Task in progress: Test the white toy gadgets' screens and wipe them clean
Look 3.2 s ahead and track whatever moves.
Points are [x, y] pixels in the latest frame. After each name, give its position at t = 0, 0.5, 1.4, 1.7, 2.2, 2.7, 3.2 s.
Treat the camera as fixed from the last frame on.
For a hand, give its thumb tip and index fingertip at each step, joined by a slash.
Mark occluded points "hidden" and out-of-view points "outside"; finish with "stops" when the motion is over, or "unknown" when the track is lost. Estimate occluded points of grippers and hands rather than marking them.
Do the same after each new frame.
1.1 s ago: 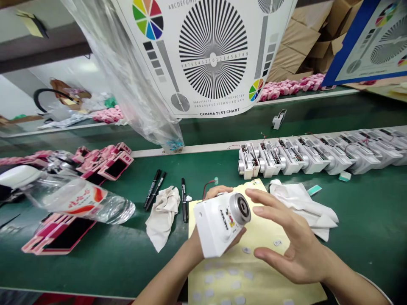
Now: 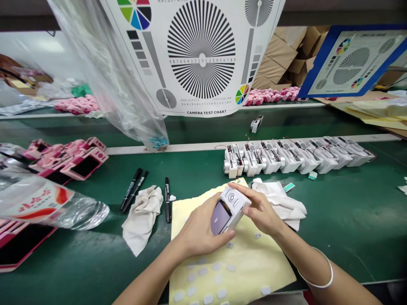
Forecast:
white toy camera: [229, 212] [229, 212] [224, 203] [224, 202] [218, 199] [224, 206] [226, 207]
left hand: [234, 230]/[230, 195] [234, 229]/[230, 200] [226, 217]/[222, 190] [216, 213]/[217, 186] [206, 209]/[218, 185] [229, 231]/[222, 188] [231, 229]/[222, 188]
right hand: [241, 208]/[228, 185] [238, 206]/[228, 189] [235, 199]/[230, 182] [237, 210]/[230, 181] stops

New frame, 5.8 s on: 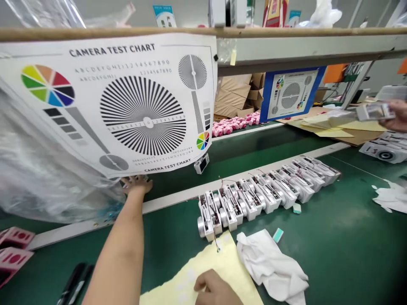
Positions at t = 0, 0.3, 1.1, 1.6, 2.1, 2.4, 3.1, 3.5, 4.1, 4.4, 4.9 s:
white toy camera: [206, 218] [206, 218] [195, 220] [156, 249] outside outside outside outside outside outside outside
small black memory card: hidden outside outside [205, 302] outside outside hidden hidden hidden hidden hidden
left hand: [154, 177]/[144, 172] [191, 198]/[179, 189] [190, 239]/[190, 214] [141, 270]/[146, 246] outside/[169, 281] outside/[161, 297] outside/[183, 298] outside/[182, 297] outside outside outside/[171, 297]
right hand: [199, 302]/[190, 295] outside outside [207, 302]/outside outside outside outside/[209, 271] outside/[212, 271] outside/[216, 272] outside/[216, 275] outside/[208, 270]

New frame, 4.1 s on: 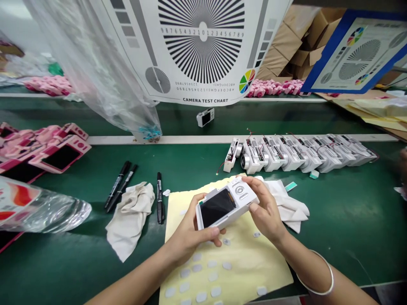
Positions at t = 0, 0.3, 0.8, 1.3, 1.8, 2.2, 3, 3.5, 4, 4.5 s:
white toy camera: [226, 205] [227, 205] [222, 199] [223, 200] [225, 207] [223, 205] [227, 218] stops
left hand: [224, 228]/[211, 197] [225, 231]/[210, 196] [218, 223]/[203, 188] [218, 223]/[205, 191] [226, 226]/[211, 201] [222, 226]/[206, 192] [217, 233]/[209, 197] stops
right hand: [249, 202]/[243, 181] [251, 203]/[244, 181] [248, 206]/[242, 173] [249, 202]/[242, 175] [245, 196]/[241, 179] [252, 200]/[243, 173] [263, 199]/[239, 198] [258, 193]/[237, 196] [255, 192]/[236, 195] [254, 193]/[237, 197]

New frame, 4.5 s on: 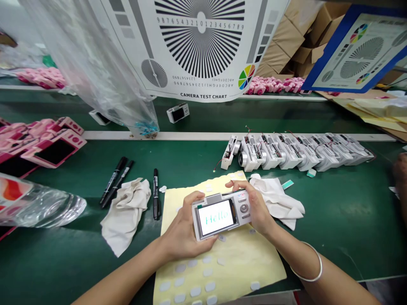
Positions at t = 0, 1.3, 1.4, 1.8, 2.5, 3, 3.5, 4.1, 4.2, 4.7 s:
white toy camera: [223, 214] [214, 212] stops
left hand: [212, 231]/[205, 196] [221, 228]/[209, 203] [222, 229]/[209, 203] [217, 223]/[211, 207] stops
right hand: [250, 191]/[233, 194] [254, 178]/[243, 173] [256, 182]/[245, 174] [251, 196]/[235, 181] [251, 197]/[234, 183] [250, 193]/[234, 183] [250, 191]/[233, 183] stops

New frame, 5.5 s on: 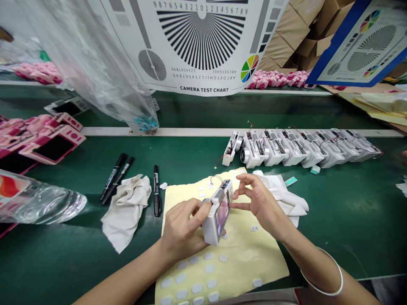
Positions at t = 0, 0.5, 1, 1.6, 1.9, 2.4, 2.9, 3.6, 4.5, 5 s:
white toy camera: [218, 212] [218, 212] [219, 211] [219, 200] [222, 199] stops
left hand: [219, 221]/[213, 207] [218, 222]/[214, 207] [222, 223]/[213, 203] [212, 220]/[197, 186] [212, 219]/[202, 182] stops
right hand: [254, 184]/[237, 180] [253, 185]/[236, 180] [250, 177]/[239, 175] [242, 187]/[234, 172] [243, 195]/[237, 174] [242, 200]/[239, 175] stops

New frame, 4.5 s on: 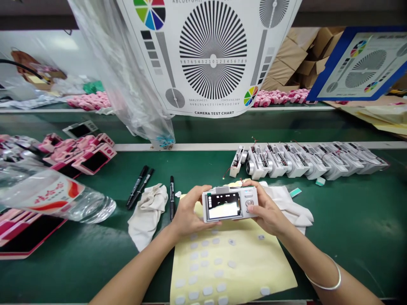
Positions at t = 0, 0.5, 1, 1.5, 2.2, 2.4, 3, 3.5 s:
right hand: [247, 208]/[245, 186] [246, 207]/[244, 186] [248, 204]/[245, 186] [246, 201]/[245, 187] [246, 202]/[244, 187] [247, 201]/[243, 184] [246, 197]/[244, 188] [246, 197]/[244, 189]

